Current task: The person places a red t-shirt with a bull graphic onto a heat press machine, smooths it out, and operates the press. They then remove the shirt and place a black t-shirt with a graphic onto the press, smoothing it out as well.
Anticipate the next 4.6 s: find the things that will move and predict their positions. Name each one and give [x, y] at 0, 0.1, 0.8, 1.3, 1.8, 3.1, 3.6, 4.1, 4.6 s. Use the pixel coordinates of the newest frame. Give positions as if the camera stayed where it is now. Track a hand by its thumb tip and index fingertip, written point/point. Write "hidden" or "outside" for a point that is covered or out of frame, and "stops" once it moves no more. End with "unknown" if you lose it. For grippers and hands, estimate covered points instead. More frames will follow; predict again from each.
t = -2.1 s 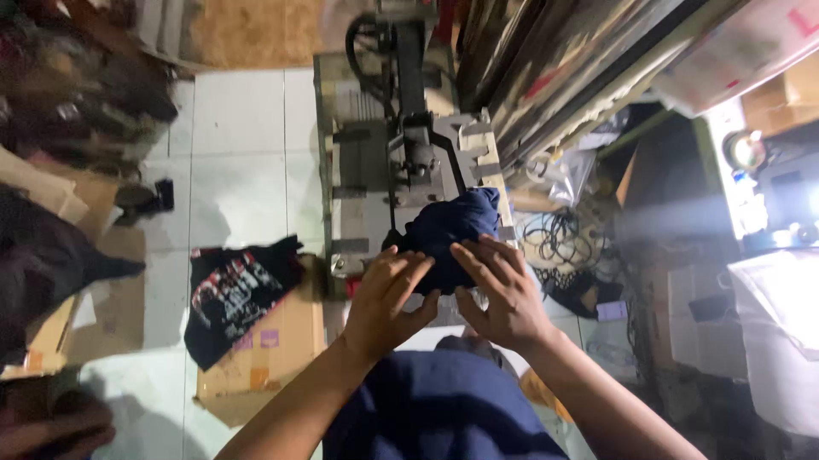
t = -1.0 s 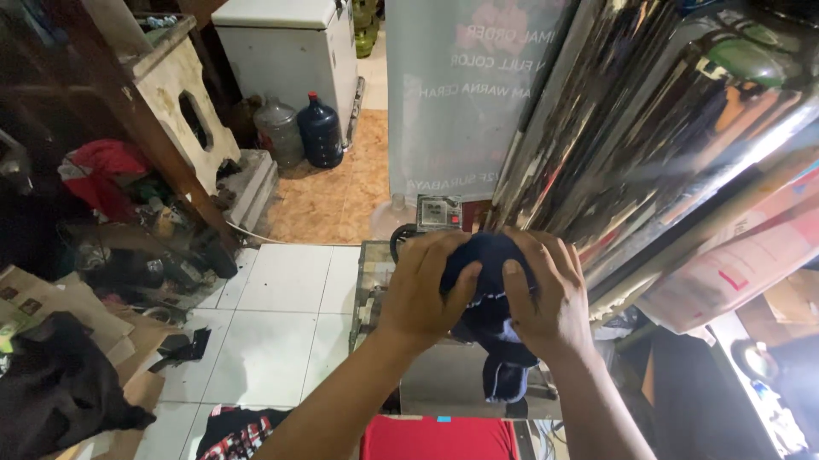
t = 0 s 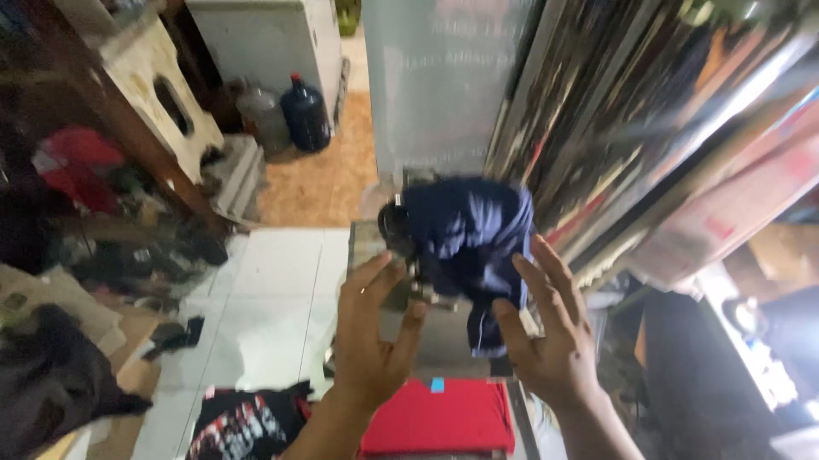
red t-shirt with bull graphic: [438, 411] [438, 411] [438, 411] [438, 411] [438, 411] [438, 411] [438, 411] [438, 411] [437, 432]
left hand: [418, 306]/[400, 265] [415, 324]/[402, 288] [420, 440]/[415, 421] [400, 426]/[393, 400] [380, 425]/[362, 423] [419, 449]/[425, 421] [364, 446]/[352, 434] [362, 424]/[351, 420] [367, 421]/[358, 417]
right hand: [504, 303]/[519, 259] [504, 320]/[515, 281] [474, 435]/[478, 419] [462, 421]/[466, 399] [484, 410]/[505, 398] [427, 447]/[428, 421] [503, 436]/[517, 431] [491, 423]/[495, 420] [504, 412]/[510, 408]

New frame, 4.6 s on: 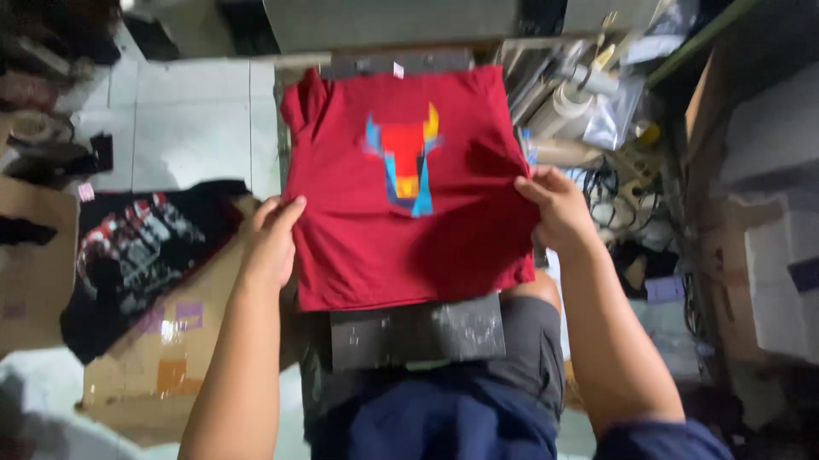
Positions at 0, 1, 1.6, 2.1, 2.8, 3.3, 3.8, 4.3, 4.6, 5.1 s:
red t-shirt with bull graphic: [407, 187] [406, 187] [408, 200] [407, 216] [408, 151] [404, 190] [367, 207] [119, 302] outside [108, 262]
left hand: [299, 199]/[289, 199] [322, 202]/[317, 214] [291, 233]/[291, 226] [290, 245]/[273, 242] [263, 211]/[253, 186] [313, 265]/[311, 251] [271, 274]/[276, 265] outside outside [102, 348]/[85, 343]
right hand: [512, 181]/[521, 175] [506, 187]/[501, 192] [531, 199]/[532, 202] [550, 210]/[557, 203] [581, 174]/[597, 159] [527, 255]/[524, 237] [524, 231]/[511, 222] [234, 148]/[221, 151] [175, 169]/[147, 163] [225, 245]/[201, 234]

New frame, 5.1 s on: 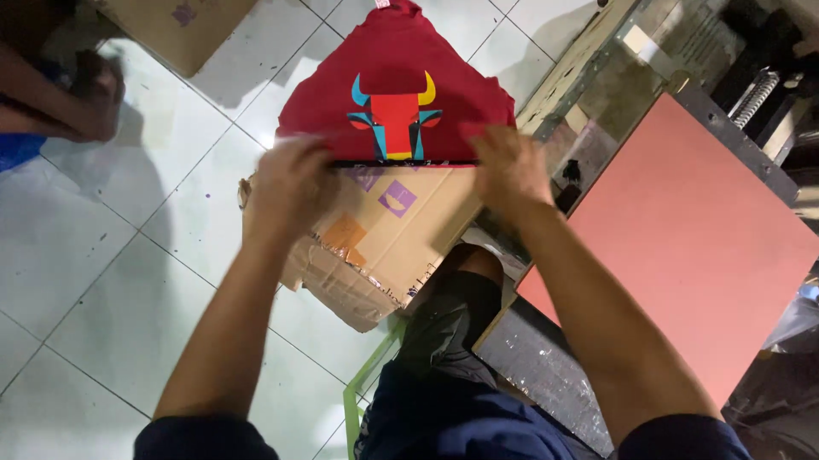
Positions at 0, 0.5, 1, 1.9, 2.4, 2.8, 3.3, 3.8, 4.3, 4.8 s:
red t-shirt with bull graphic: [394, 96] [396, 98] [408, 84] [392, 193] [388, 221] [391, 222] [391, 222] [391, 222] [394, 222] [388, 215]
black t-shirt with red and white graphic: [394, 162] [402, 162] [420, 136] [394, 285] [391, 312] [411, 138] stops
left hand: [331, 168]/[329, 154] [332, 155]/[334, 142] [311, 118]/[317, 117] [302, 263]/[311, 254] [306, 294]/[314, 285] [381, 266]/[384, 247] [371, 257]/[359, 218] [385, 312]/[387, 283] [388, 306]/[384, 302] [317, 291]/[324, 280]
right hand: [479, 167]/[471, 138] [476, 150]/[471, 148] [513, 128]/[503, 108] [471, 260]/[470, 262] [471, 286]/[471, 291] [404, 278]/[399, 243] [415, 280]/[419, 240] [418, 304]/[424, 283] [426, 297]/[429, 300] [445, 294]/[441, 291]

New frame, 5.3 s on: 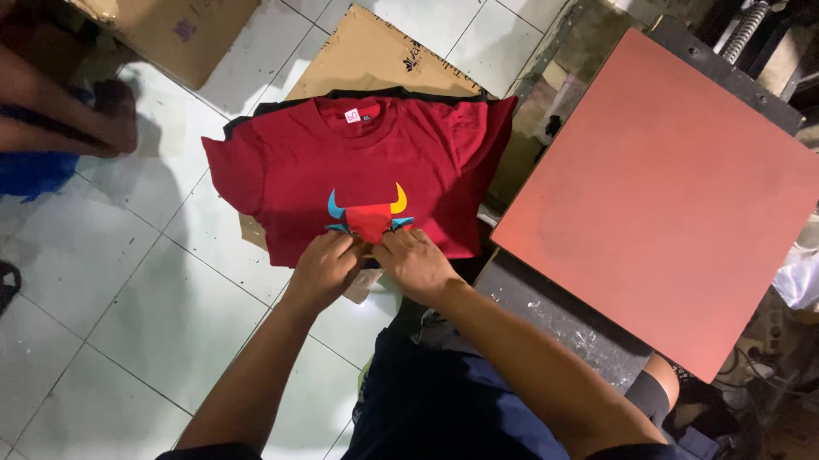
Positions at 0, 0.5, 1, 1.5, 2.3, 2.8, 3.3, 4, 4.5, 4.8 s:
red t-shirt with bull graphic: [365, 179] [363, 179] [364, 176] [361, 170] [361, 168] [479, 248] outside [675, 230] [678, 235] [662, 229]
left hand: [357, 260]/[359, 254] [313, 264]/[314, 250] [354, 254]/[354, 250] [302, 243]/[305, 229] [293, 234]/[296, 222] [326, 124]/[312, 110] [647, 122]/[692, 124] [520, 220]/[542, 227] [535, 213]/[536, 207] [527, 207]/[513, 197]
right hand: [385, 254]/[384, 256] [424, 253]/[419, 255] [400, 248]/[404, 252] [424, 241]/[419, 232] [425, 235]/[417, 231] [647, 266]/[641, 249] outside [706, 362]/[707, 346] [724, 358]/[746, 351] [714, 341]/[733, 347]

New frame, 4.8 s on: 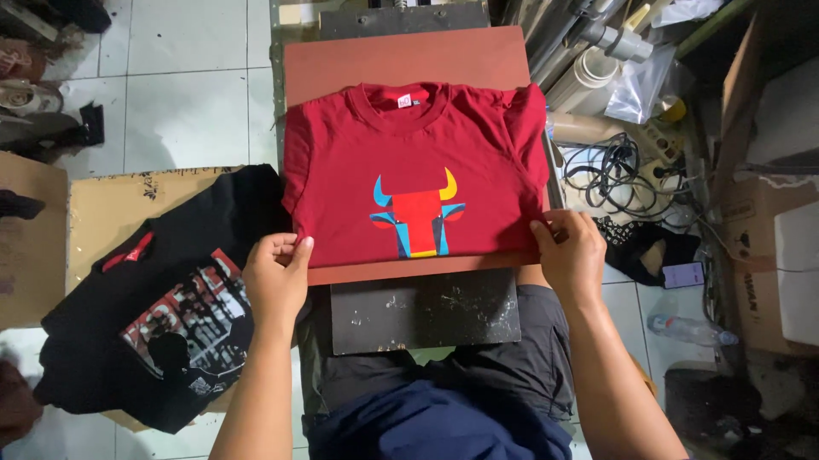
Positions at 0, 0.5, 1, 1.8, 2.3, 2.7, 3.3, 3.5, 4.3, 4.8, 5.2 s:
red t-shirt with bull graphic: [415, 176] [415, 174] [419, 184] [416, 114] [416, 153] [417, 165] [413, 163] [418, 169] [416, 178] [417, 184] [422, 193]
left hand: [308, 239]/[293, 239] [286, 223]/[281, 222] [274, 216]/[279, 218] [321, 171]/[306, 179] [301, 196]/[296, 200] [326, 234]/[310, 233] [318, 240]/[304, 251] [322, 247]/[307, 250] [324, 213]/[313, 211] [273, 205]/[278, 204] [220, 149]/[239, 144]
right hand: [532, 225]/[547, 219] [567, 199]/[572, 195] [574, 194]/[574, 186] [512, 155]/[518, 149] [542, 178]/[559, 151] [541, 196]/[562, 181] [527, 205]/[538, 198] [540, 211]/[549, 207] [530, 193]/[535, 192] [561, 170]/[572, 148] [574, 138]/[618, 72]

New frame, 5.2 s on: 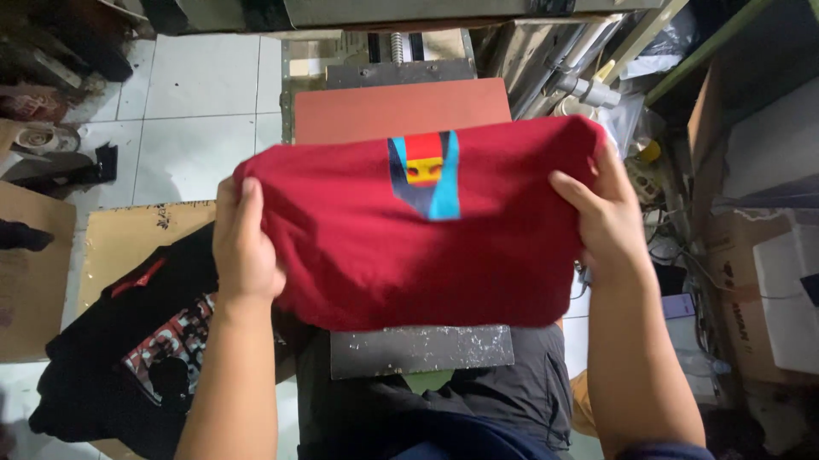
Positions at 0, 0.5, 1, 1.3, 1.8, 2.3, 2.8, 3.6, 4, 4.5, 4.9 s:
red t-shirt with bull graphic: [420, 220] [403, 157] [412, 172] [414, 191] [414, 199] [414, 202] [409, 191] stops
left hand: [247, 181]/[261, 178] [334, 205]/[328, 206] [307, 223]/[305, 221] [300, 245]/[301, 247] [314, 274]/[315, 269] [319, 290]/[316, 279] [316, 268]/[311, 260] [401, 211]/[404, 175] [377, 212]/[354, 177] stops
right hand: [548, 172]/[581, 119] [491, 200]/[499, 189] [529, 219]/[531, 202] [525, 241]/[531, 223] [522, 267]/[539, 257] [525, 283]/[547, 280] [533, 284]/[561, 270] [408, 211]/[413, 170] [460, 199]/[475, 167] [429, 184]/[444, 151] [430, 242]/[439, 202]

